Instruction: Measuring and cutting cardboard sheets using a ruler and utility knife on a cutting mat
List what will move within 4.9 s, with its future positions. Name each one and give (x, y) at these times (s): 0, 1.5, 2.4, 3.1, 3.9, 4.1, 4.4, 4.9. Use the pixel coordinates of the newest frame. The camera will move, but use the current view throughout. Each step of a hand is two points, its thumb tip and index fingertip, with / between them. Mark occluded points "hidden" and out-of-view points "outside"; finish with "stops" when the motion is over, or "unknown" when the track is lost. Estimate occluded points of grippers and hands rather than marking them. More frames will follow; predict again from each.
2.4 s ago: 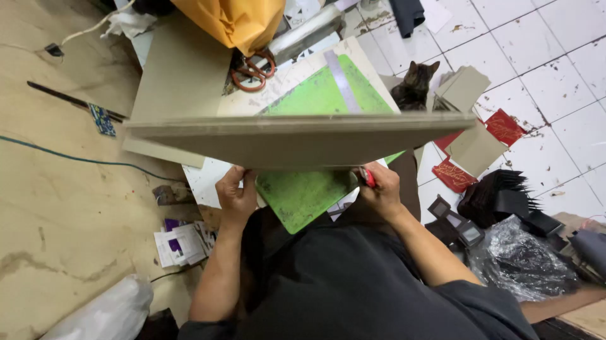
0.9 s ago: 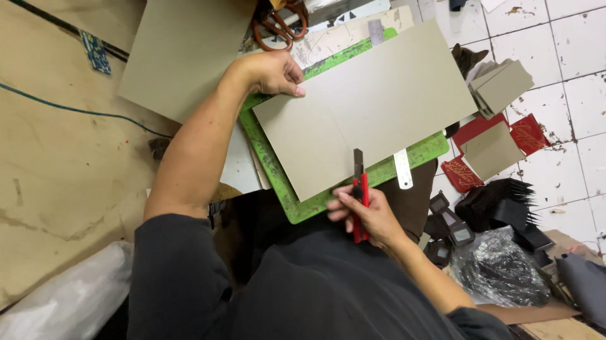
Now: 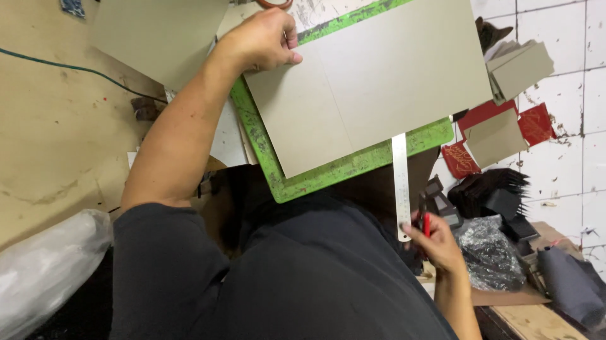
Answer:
red utility knife: (425, 219) (358, 154) (346, 156) (346, 156) (344, 158) stops
steel ruler: (401, 179) (391, 65) (403, 66) stops
left hand: (299, 62)/(289, 53) (249, 105)/(231, 80) (232, 78)/(237, 49) (245, 74)/(240, 52) (244, 77)/(238, 56) (244, 77)/(240, 58) (247, 79)/(245, 61) (257, 91)/(248, 63)
right hand: (404, 229)/(408, 231) (350, 158)/(351, 127) (341, 159)/(335, 133) (339, 158)/(334, 133) (338, 160)/(334, 135) (333, 162)/(335, 135) (342, 154)/(332, 138) (348, 157)/(332, 139)

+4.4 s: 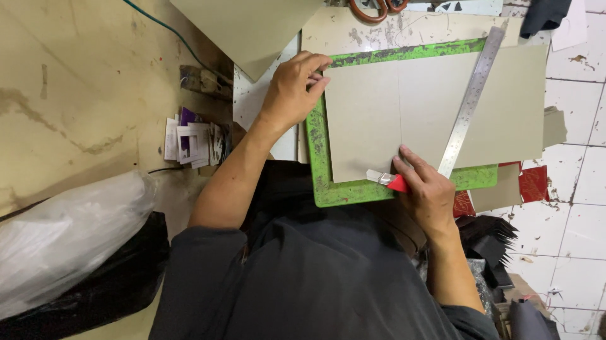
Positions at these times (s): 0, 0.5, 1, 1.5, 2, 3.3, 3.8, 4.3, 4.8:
red utility knife: (398, 183) (397, 182) (390, 182) (387, 181) (386, 181) (446, 205) (398, 203) (407, 199) (404, 204)
steel ruler: (471, 104) (471, 104) (471, 104) (471, 104) (471, 104) (465, 112) (389, 114) stops
left hand: (328, 81)/(332, 63) (332, 94)/(332, 65) (333, 101)/(334, 67) (338, 100)/(333, 82) (377, 90)/(368, 83) (390, 88)/(382, 77) (381, 87)/(391, 66) stops
right hand: (398, 175)/(396, 159) (403, 179)/(395, 159) (395, 177)/(392, 159) (387, 177)/(392, 158) (386, 180)/(392, 159) (429, 199)/(460, 173) (389, 204)/(407, 169) (393, 199)/(410, 163) (393, 203)/(408, 173)

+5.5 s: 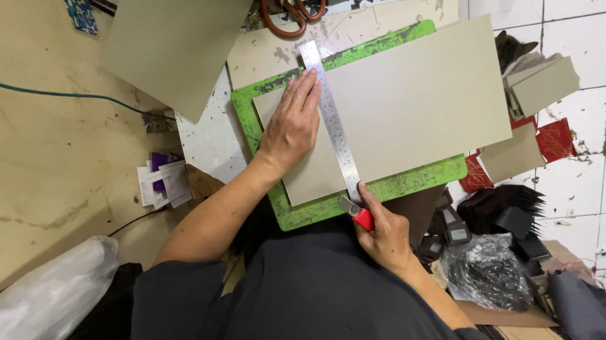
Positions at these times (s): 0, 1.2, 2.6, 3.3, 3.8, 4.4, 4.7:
red utility knife: (362, 217) (397, 181) (374, 205) (342, 91) (374, 208) (345, 94) (336, 95)
steel ruler: (332, 125) (338, 136) stops
left hand: (314, 108)/(319, 84) (350, 158)/(322, 94) (350, 168)/(329, 95) (346, 167)/(328, 94) (350, 168)/(329, 95) (349, 170)/(329, 95) (349, 174)/(328, 101)
right hand: (356, 216)/(358, 185) (391, 197)/(397, 160) (387, 252)/(382, 208) (355, 130)/(351, 88) (386, 258)/(382, 211) (357, 136)/(356, 92) (350, 136)/(343, 92)

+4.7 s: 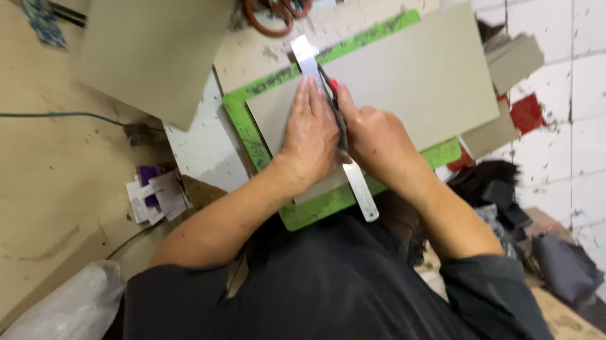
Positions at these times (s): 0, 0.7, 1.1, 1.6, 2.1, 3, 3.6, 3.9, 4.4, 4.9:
red utility knife: (334, 88) (400, 150) (334, 84) (380, 202) (353, 101) (391, 198) (333, 90) (373, 189) (358, 114) (339, 106)
right hand: (352, 128)/(342, 85) (409, 193)/(412, 149) (352, 124)/(342, 83) (397, 247)/(389, 204) (362, 142)/(363, 99) (416, 244)/(398, 197) (348, 132)/(338, 87) (395, 238)/(379, 189) (366, 159)/(369, 114) (343, 163)/(344, 102)

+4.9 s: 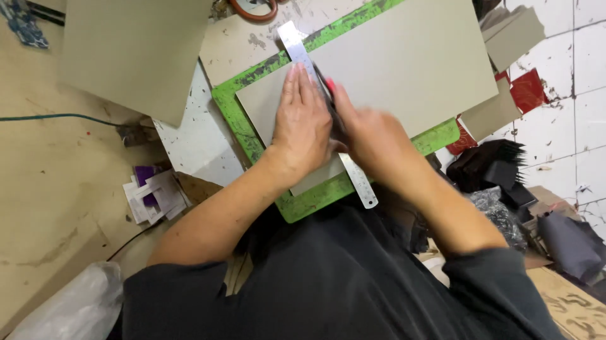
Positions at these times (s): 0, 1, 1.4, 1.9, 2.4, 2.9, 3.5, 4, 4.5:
red utility knife: (330, 88) (319, 71) (377, 190) (332, 71) (362, 157) (373, 108) (355, 139) (358, 110) (344, 120)
right hand: (338, 147)/(335, 83) (345, 110)/(325, 70) (399, 234)/(386, 192) (354, 114)/(342, 69) (384, 202)/(366, 152) (389, 155)/(380, 107) (372, 184)/(359, 140) (371, 150)/(365, 106) (369, 164)/(347, 120)

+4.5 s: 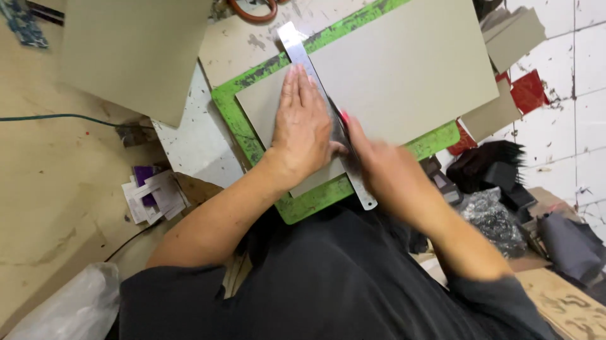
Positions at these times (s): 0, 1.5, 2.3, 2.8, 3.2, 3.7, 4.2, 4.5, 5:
red utility knife: (345, 119) (381, 187) (358, 145) (373, 158) (398, 141) (395, 85) stops
steel ruler: (329, 115) (343, 134) (333, 142) (379, 276) (439, 204) outside stops
small grey cardboard pieces: hidden hidden hidden hidden (304, 144) (315, 161) (320, 160) (335, 166) (467, 128)
small grey cardboard piece: hidden hidden hidden hidden hidden hidden hidden (312, 175) (318, 163)
left hand: (346, 152)/(314, 83) (348, 151)/(316, 80) (346, 154)/(315, 84) (322, 124)/(287, 71) (302, 131)/(268, 81) (268, 127)/(262, 120) (357, 159)/(261, 98) (337, 165)/(257, 96) (309, 154)/(322, 90)
right hand: (370, 163)/(348, 118) (411, 239)/(390, 189) (374, 196)/(362, 147) (359, 199)/(380, 164) (389, 180)/(409, 151) (381, 154)/(379, 124) (346, 207)/(344, 181) (366, 226)/(347, 182) (484, 180)/(490, 157)

